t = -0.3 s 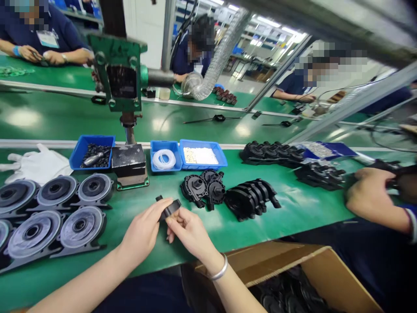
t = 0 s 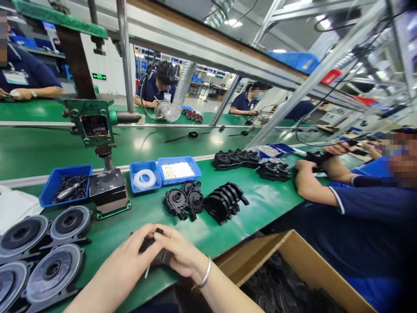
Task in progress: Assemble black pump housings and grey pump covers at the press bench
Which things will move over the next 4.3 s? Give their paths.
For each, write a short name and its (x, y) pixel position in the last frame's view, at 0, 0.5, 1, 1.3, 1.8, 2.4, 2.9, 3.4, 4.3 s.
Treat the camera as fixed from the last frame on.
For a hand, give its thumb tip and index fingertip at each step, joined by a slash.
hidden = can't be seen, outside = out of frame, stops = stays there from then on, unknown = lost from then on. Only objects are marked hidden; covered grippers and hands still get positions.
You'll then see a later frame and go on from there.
black pump housing: (155, 248) (155, 226) (151, 216) (135, 217) (118, 233) (122, 243) stops
white shaft pin: (147, 270) (150, 233) (147, 225) (127, 230) hidden hidden hidden hidden hidden
grey pump cover: (55, 270) (50, 273) (121, 250) (123, 243) (120, 251) hidden hidden hidden hidden
left hand: (138, 252)/(163, 237) (63, 296)/(48, 252) (127, 276)/(120, 229) (125, 268)/(116, 217) (127, 268)/(116, 219) (126, 272)/(118, 223) stops
right hand: (156, 234)/(147, 230) (159, 220)/(150, 216) (155, 200)/(145, 207) (135, 205)/(131, 207) (118, 230)/(116, 225) (117, 245)/(116, 233) stops

